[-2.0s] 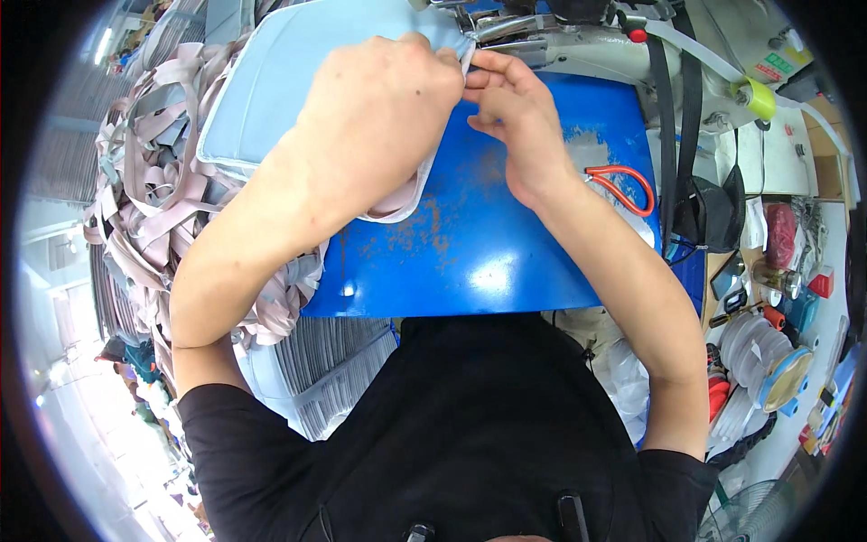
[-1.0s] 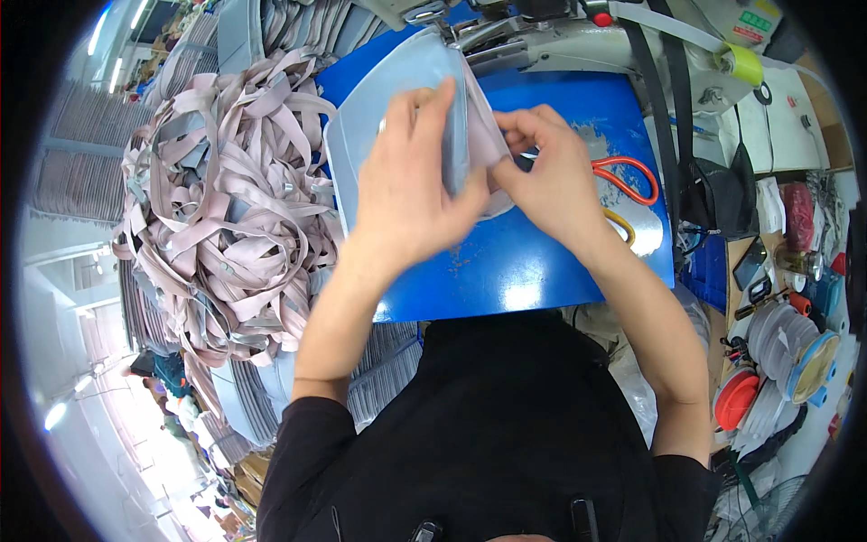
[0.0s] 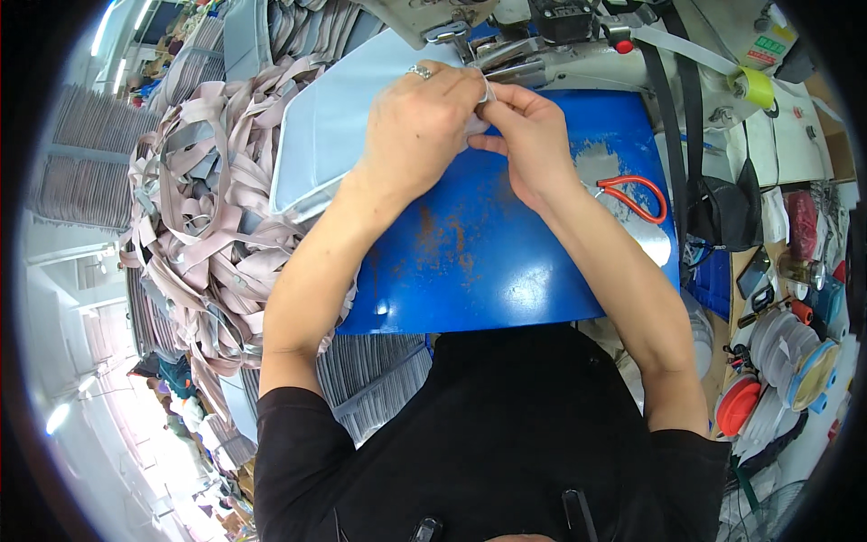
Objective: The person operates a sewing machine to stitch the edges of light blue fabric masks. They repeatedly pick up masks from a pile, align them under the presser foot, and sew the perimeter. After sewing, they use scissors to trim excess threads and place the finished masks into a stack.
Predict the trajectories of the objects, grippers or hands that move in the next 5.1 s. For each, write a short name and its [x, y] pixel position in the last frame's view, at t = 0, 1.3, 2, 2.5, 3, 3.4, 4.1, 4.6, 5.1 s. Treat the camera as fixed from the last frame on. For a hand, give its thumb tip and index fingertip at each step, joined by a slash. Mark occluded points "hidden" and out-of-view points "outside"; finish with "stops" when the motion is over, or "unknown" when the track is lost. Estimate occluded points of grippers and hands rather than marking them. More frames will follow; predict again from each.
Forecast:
light blue fabric pouch with bound edge: [366, 115] [350, 136] [433, 182] [445, 183] [427, 165] [430, 154] [406, 134] [387, 95] [405, 119]
left hand: [465, 104]/[480, 84] [420, 99]/[449, 69] [488, 109]/[479, 95] [377, 190]/[372, 171] [351, 172]/[351, 153] [351, 162]/[348, 140] [347, 177]/[330, 145] [333, 129]/[321, 105] [374, 187]/[351, 157]
right hand: [483, 101]/[469, 93] [473, 87]/[476, 88] [493, 93]/[485, 93] [497, 144]/[487, 125] [500, 93]/[486, 85] [626, 60]/[602, 68] [503, 124]/[483, 105] unknown

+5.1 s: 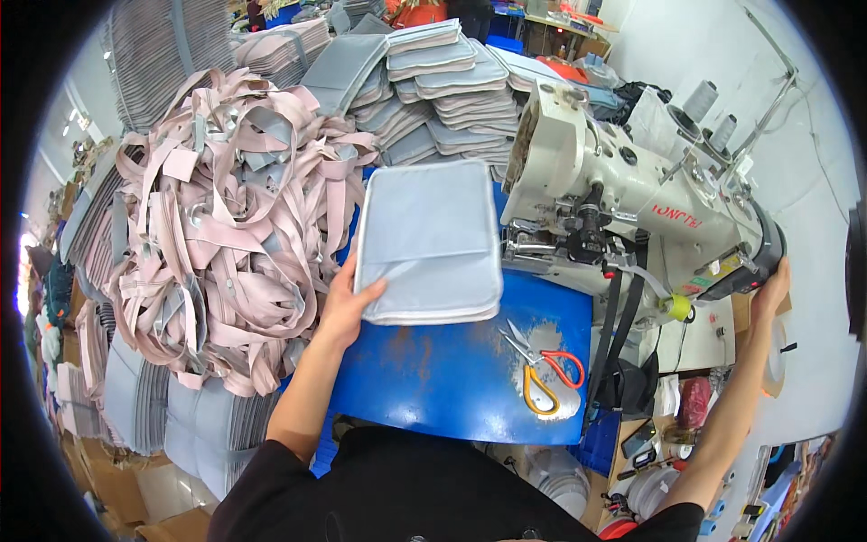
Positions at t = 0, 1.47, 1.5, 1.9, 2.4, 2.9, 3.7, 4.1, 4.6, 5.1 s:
light blue fabric pouch with bound edge: [428, 244] [434, 135] [443, 117] [526, 52] [461, 77] stops
pink zipper strip loop: hidden hidden hidden hidden hidden [189, 156] [345, 155] [442, 247] [427, 300] [429, 280]
scissors with red and yellow handles: [539, 364] [507, 339] [506, 341] [501, 347] [512, 329] [520, 328] [528, 333] stops
left hand: [389, 285]/[373, 247] [414, 169]/[395, 138] [426, 140]/[406, 111] [494, 29]/[468, 31] outside [168, 154]/[174, 124] outside [458, 148]/[473, 131] [378, 221]/[384, 195] [101, 185]/[95, 169]
right hand: [786, 254]/[778, 244] [493, 349]/[513, 321] [492, 353]/[512, 325] [493, 364]/[506, 335] [522, 351]/[529, 320] [528, 346]/[531, 328] [535, 348]/[541, 332] [421, 317]/[423, 299] [477, 341]/[489, 301] [475, 267]/[488, 215]

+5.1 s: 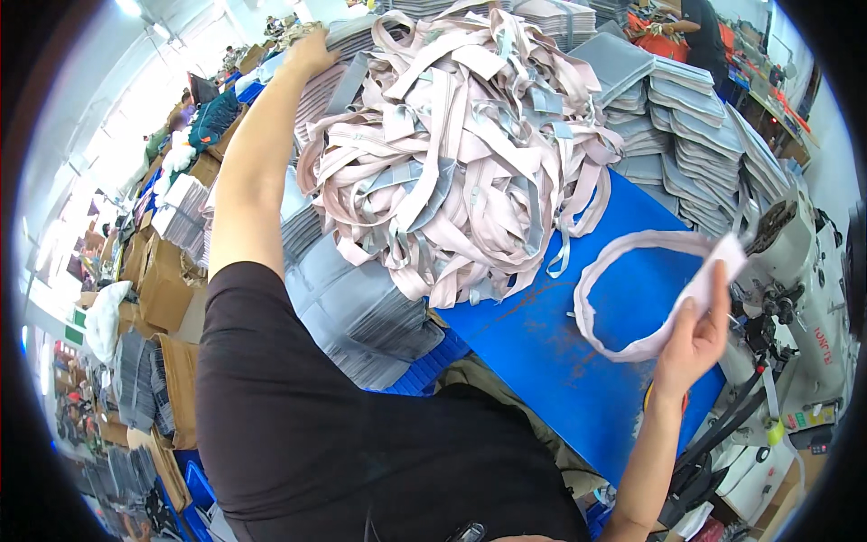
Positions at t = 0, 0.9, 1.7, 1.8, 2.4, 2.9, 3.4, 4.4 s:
light blue panel with grey mesh pocket: hidden [610, 351] [604, 377] [601, 376] [597, 375] [616, 365] [632, 330] [647, 304]
pink zipper strip loop: [653, 291] [652, 252] [643, 344] [638, 341] [635, 339] [670, 322] [695, 290] hidden
left hand: [332, 43]/[329, 26] [538, 374]/[598, 375] [629, 319]/[633, 300] [628, 317]/[631, 299] [631, 318]/[628, 300] [670, 301]/[666, 281] [687, 272]/[702, 267] [721, 261]/[732, 259]
right hand: [693, 301]/[723, 265] [653, 355]/[640, 346] [628, 383]/[636, 372] [624, 383]/[630, 369] [622, 383]/[620, 383] [649, 376]/[644, 367] [681, 337]/[672, 335] [704, 315]/[690, 311]

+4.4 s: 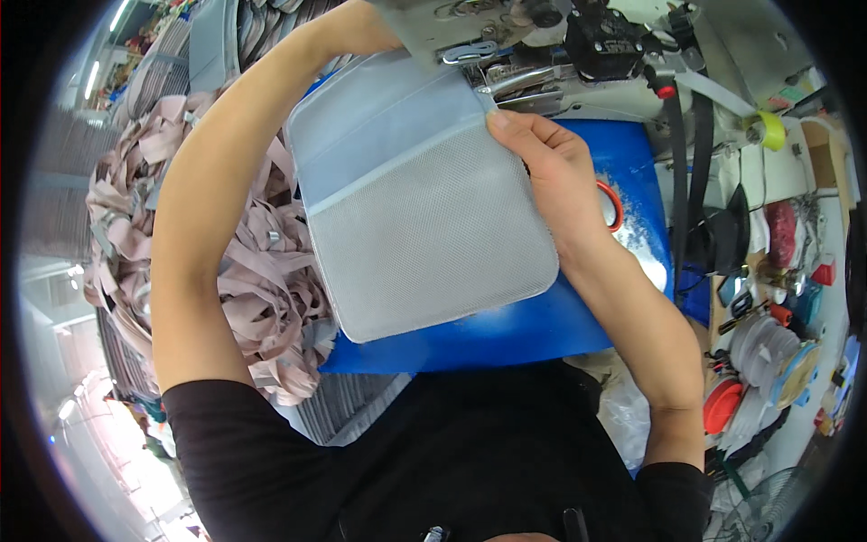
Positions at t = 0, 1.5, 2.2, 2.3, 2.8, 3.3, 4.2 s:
light blue panel with grey mesh pocket: [420, 190] [355, 70] [368, 191] [406, 201] [403, 194] [362, 121] [402, 247]
pink zipper strip loop: hidden [471, 224] [499, 249] [503, 253] [523, 272] [493, 209] hidden
left hand: [455, 29]/[473, 8] [356, 126]/[456, 100] [493, 159]/[492, 134] [501, 150]/[495, 113] [414, 272]/[484, 231] [383, 185]/[475, 149] [481, 170]/[490, 134]
right hand: [494, 118]/[480, 128] [493, 132]/[475, 120] [484, 131]/[473, 119] [488, 133]/[477, 118] [523, 228]/[506, 187] [501, 153]/[482, 121] [492, 129]/[481, 112]

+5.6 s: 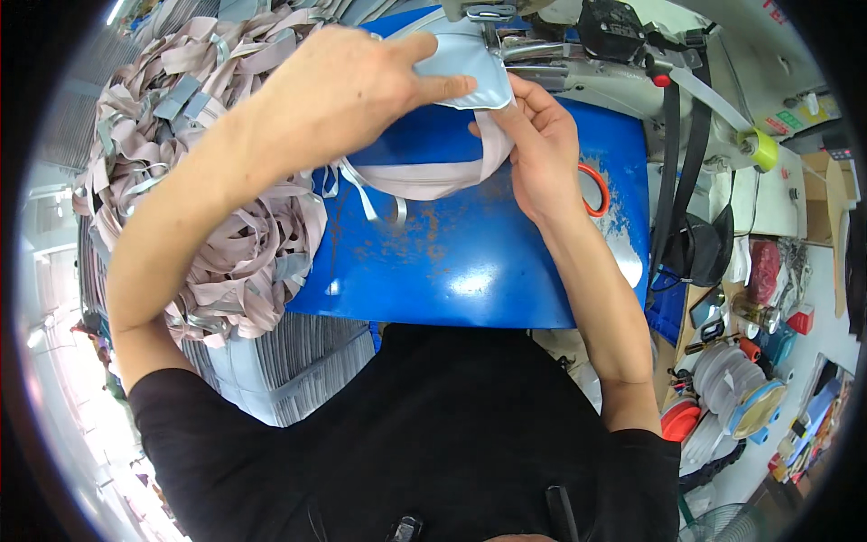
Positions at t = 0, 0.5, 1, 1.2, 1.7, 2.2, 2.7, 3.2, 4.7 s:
light blue panel with grey mesh pocket: [393, 68] [388, 102] [412, 118] [420, 129] [426, 109] [411, 124] [401, 50] [421, 43] [430, 163]
pink zipper strip loop: [447, 176] [469, 170] [503, 141] [496, 154] [476, 182] [509, 160] [479, 118] [465, 105] hidden
left hand: [397, 86]/[476, 79] [427, 92]/[438, 66] [482, 155]/[507, 88] [442, 197]/[485, 137] [425, 171]/[457, 131] [465, 186]/[510, 164] [468, 98]/[505, 75] [423, 94]/[471, 55] [494, 98]/[492, 80]
right hand: [497, 97]/[488, 77] [494, 85]/[488, 71] [503, 145]/[503, 110] [498, 213]/[491, 175] [489, 117]/[508, 104] [504, 183]/[497, 167] [493, 88]/[485, 82] [483, 70]/[489, 64] [501, 78]/[494, 75]

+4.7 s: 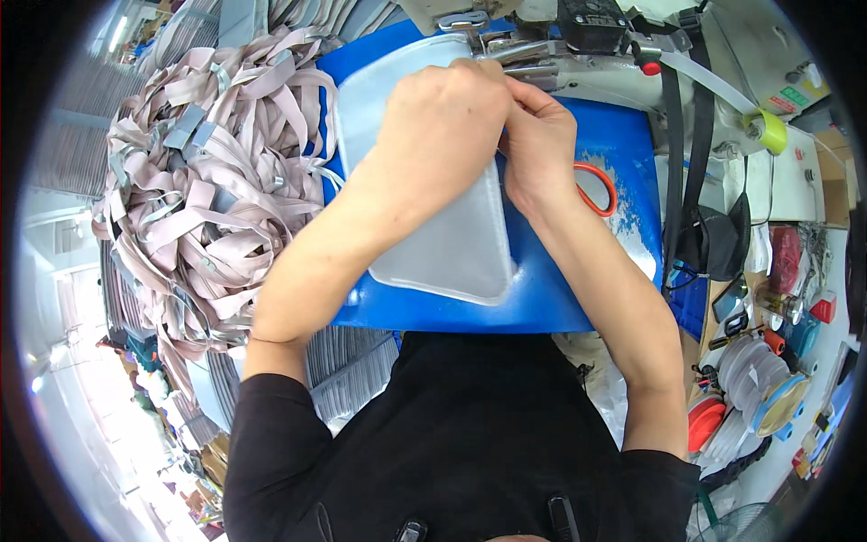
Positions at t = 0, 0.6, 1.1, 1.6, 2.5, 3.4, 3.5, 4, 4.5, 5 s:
light blue panel with grey mesh pocket: [427, 176] [434, 173] [412, 165] [445, 171] [423, 150] [408, 149] [404, 143] [384, 71] [393, 65] [377, 135]
pink zipper strip loop: hidden hidden hidden hidden hidden hidden hidden [428, 155] [438, 135] [449, 174]
left hand: [483, 105]/[478, 87] [361, 168]/[355, 143] [336, 168]/[309, 135] [449, 122]/[477, 88] [345, 163]/[328, 126] [325, 147]/[310, 108] [323, 141]/[307, 103] [313, 58]/[291, 34] [329, 70]/[339, 57] [347, 168]/[337, 151]
right hand: [489, 83]/[484, 80] [477, 115]/[473, 87] [485, 116]/[476, 94] [493, 119]/[474, 97] [554, 84]/[526, 83] [505, 150]/[482, 128] [506, 148]/[484, 125] [499, 100]/[489, 81] unknown

